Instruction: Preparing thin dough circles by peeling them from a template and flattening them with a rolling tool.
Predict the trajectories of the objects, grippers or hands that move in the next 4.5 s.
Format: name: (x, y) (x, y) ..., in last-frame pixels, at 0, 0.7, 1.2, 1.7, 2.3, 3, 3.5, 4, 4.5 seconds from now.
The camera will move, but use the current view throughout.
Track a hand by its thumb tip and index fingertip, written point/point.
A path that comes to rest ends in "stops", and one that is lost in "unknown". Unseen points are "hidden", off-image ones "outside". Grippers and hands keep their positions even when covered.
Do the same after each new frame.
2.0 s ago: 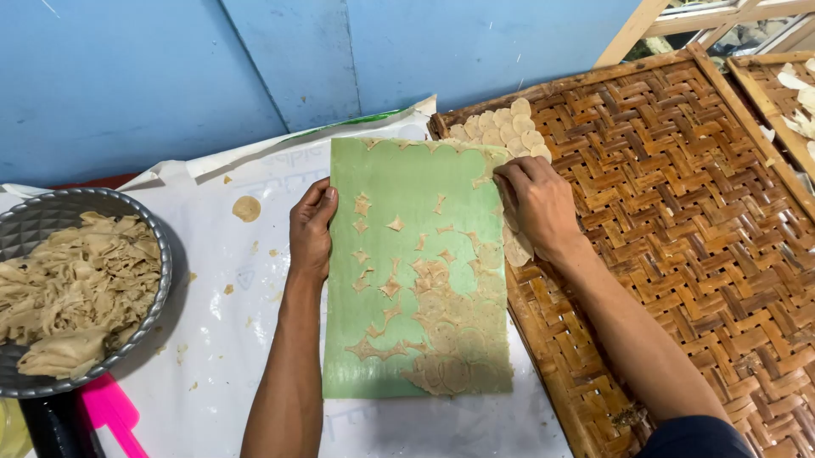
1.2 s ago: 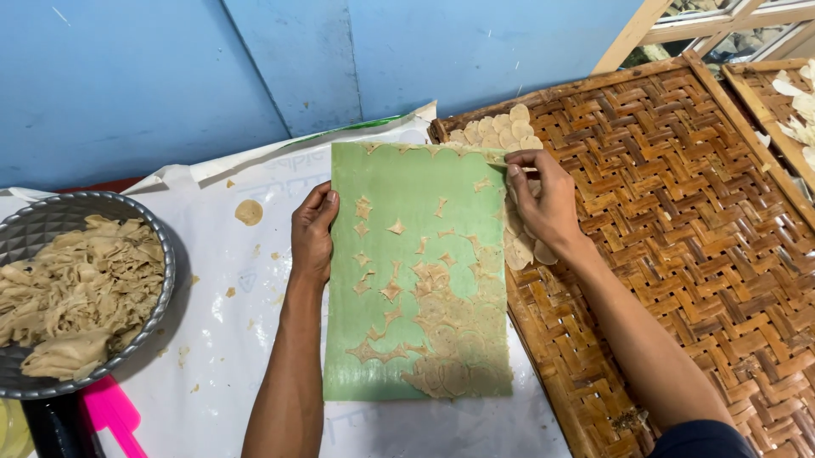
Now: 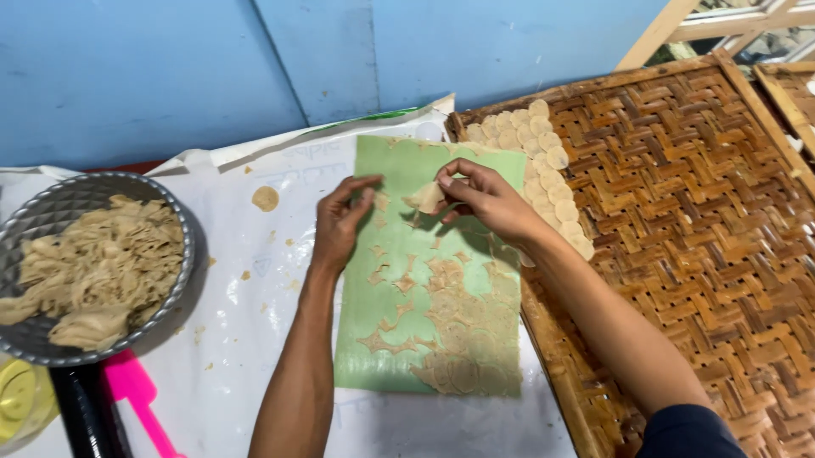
green plastic template sheet: (432, 265) (432, 265) (432, 265) (442, 272) (435, 262) (429, 254) (425, 245) stops
thin dough circle: (428, 197) (416, 199) (468, 212) (577, 179) (571, 178) (567, 174) (557, 174) stops
thin dough circle: hidden hidden hidden hidden hidden hidden (442, 258) (423, 255) (436, 260)
left hand: (373, 192)/(381, 178) (388, 209)/(387, 214) (395, 208)/(396, 209) (389, 204)/(392, 195) (354, 195)/(348, 171) (345, 190)/(342, 172) (337, 189)/(334, 174) stops
right hand: (443, 180)/(435, 183) (424, 195)/(426, 185) (475, 208)/(476, 201) (579, 183)/(580, 177) (576, 174)/(581, 164) (584, 166)/(585, 157) (442, 262)/(439, 245) (419, 250)/(410, 248) (445, 264)/(443, 259)

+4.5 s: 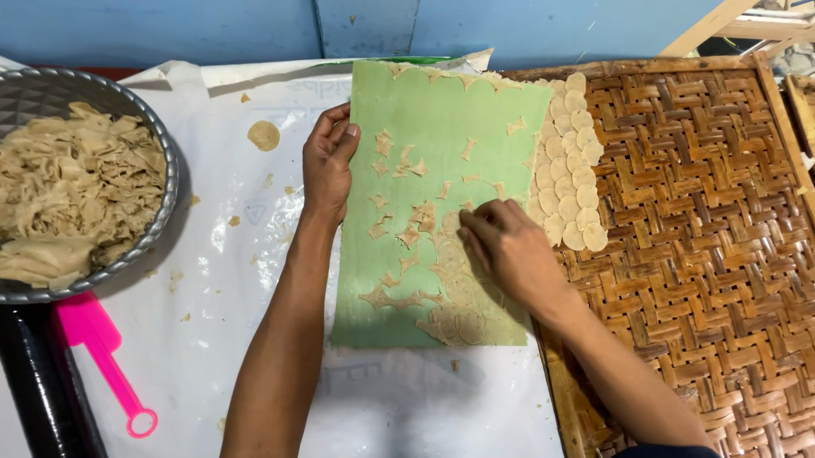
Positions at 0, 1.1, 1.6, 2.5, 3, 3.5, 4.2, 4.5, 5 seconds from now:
green plastic template sheet: (439, 206) (442, 212) (444, 214) (437, 204) (440, 206) (441, 206) (464, 220) (447, 199) (449, 184)
thin dough circle: (456, 225) (587, 207) (609, 166) (613, 170) (613, 170) (613, 170) hidden hidden hidden
thin dough circle: hidden hidden hidden (512, 201) (546, 216) (605, 187) (617, 188) (609, 195) (609, 195)
left hand: (352, 126)/(353, 107) (362, 128)/(363, 108) (367, 125)/(365, 106) (348, 122)/(346, 104) (352, 122)/(350, 103) (355, 123)/(351, 104) (415, 148)/(406, 94) (358, 137)/(361, 122) (361, 140)/(368, 127)
right hand: (466, 231)/(463, 226) (583, 202)/(589, 199) (620, 164)/(621, 157) (521, 192)/(524, 186) (566, 215)/(565, 207) (623, 186)/(626, 185) (609, 205)/(615, 192) (591, 237)/(595, 225) (533, 250)/(531, 233)

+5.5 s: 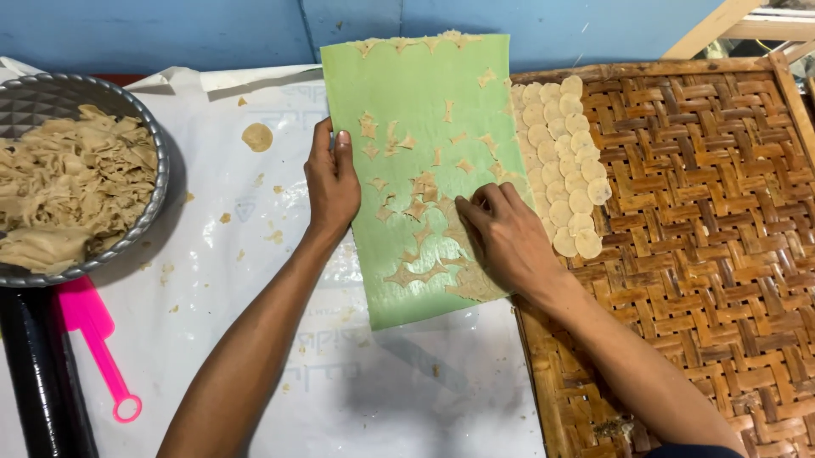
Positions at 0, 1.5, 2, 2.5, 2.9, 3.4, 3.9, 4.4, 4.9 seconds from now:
green plastic template sheet: (432, 178) (444, 188) (443, 186) (444, 189) stops
thin dough circle: (463, 210) (604, 201) stops
thin dough circle: hidden hidden (504, 231) (502, 230) (503, 227) (503, 227) (571, 253) (609, 224) (612, 224)
left hand: (336, 135)/(348, 123) (359, 135)/(366, 138) (357, 133)/(364, 136) (357, 132)/(363, 138) (358, 135)/(363, 138) (357, 135)/(363, 139) (360, 135)/(365, 139) stops
right hand: (464, 216)/(458, 207) (613, 197)/(619, 192) (524, 245)/(521, 232) (498, 227)/(502, 223) (499, 226)/(499, 224) (511, 223)/(506, 218) (581, 255)/(584, 248) (621, 220)/(624, 216) (626, 219)/(625, 213)

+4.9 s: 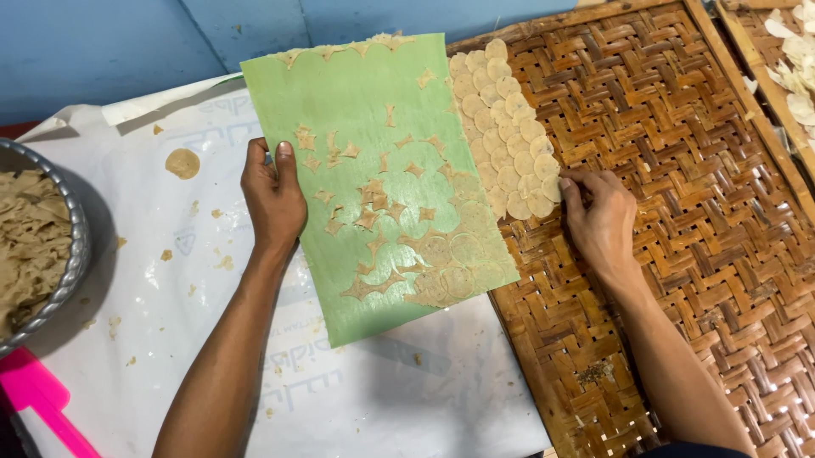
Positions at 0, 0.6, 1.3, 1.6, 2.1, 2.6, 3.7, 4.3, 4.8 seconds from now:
thin dough circle: hidden (434, 255) (427, 258) (428, 261) (495, 118) (509, 46) stops
right hand: (564, 181)/(563, 176) (447, 256)/(441, 249) (429, 261)/(436, 251) (436, 259)/(434, 258) (503, 122)/(501, 119) (522, 42)/(524, 36) (511, 76)/(505, 72) (467, 167)/(460, 158) (469, 186)/(468, 179)

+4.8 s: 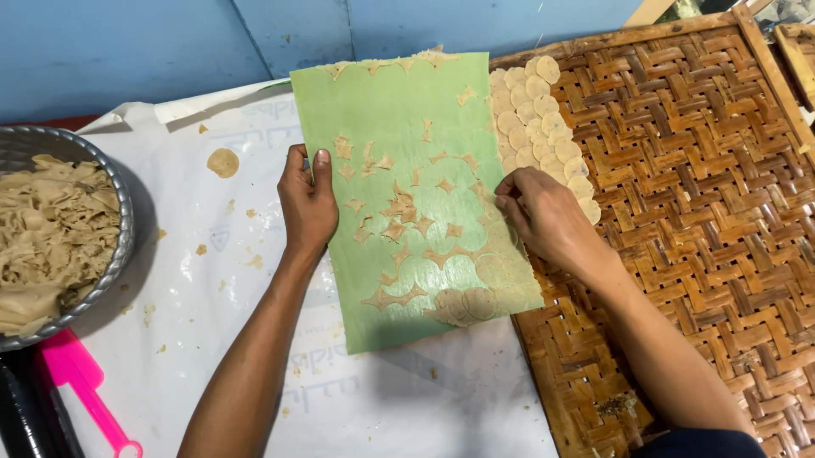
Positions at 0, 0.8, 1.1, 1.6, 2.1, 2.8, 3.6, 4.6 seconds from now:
green plastic template sheet: (419, 197) (415, 199) (416, 199) (415, 193) (413, 197) (413, 197) (415, 197) (407, 182)
thin dough circle: (499, 204) (536, 139) (545, 88) (547, 81) stops
thin dough circle: hidden hidden hidden hidden (497, 235) (500, 237) (540, 171) (558, 97)
right hand: (502, 201)/(501, 194) (546, 141)/(546, 136) (554, 82)/(553, 77) (552, 90)/(559, 76) (504, 233)/(502, 226) (498, 241)/(501, 225) (555, 166)/(552, 163) (533, 158)/(534, 147)

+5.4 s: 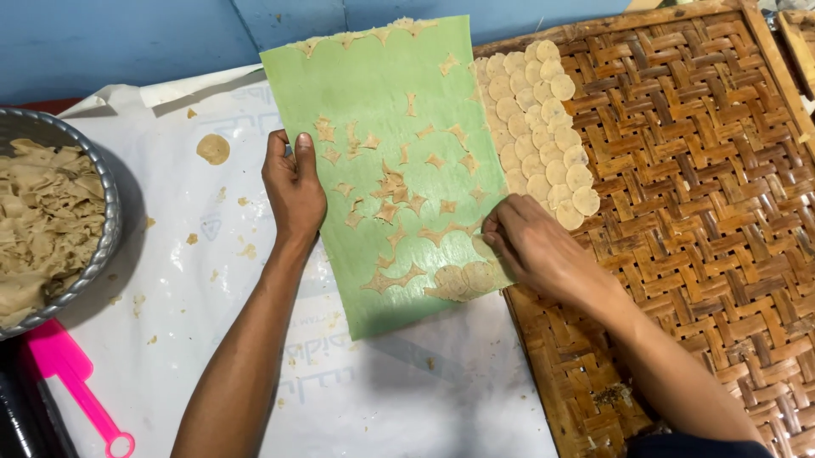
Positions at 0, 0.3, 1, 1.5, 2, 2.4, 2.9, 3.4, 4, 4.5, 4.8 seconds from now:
thin dough circle: (485, 242) (495, 233) (563, 107) stops
thin dough circle: hidden hidden hidden hidden (485, 259) (486, 256) (514, 220) (573, 121) stops
right hand: (490, 236)/(490, 229) (503, 229)/(498, 219) (572, 100)/(572, 96) (582, 96)/(581, 90) (493, 257)/(487, 246) (488, 251)/(487, 243) (541, 218)/(531, 209) (583, 117)/(588, 115) (511, 207)/(506, 197) (515, 251)/(512, 241) (514, 240)/(516, 230)

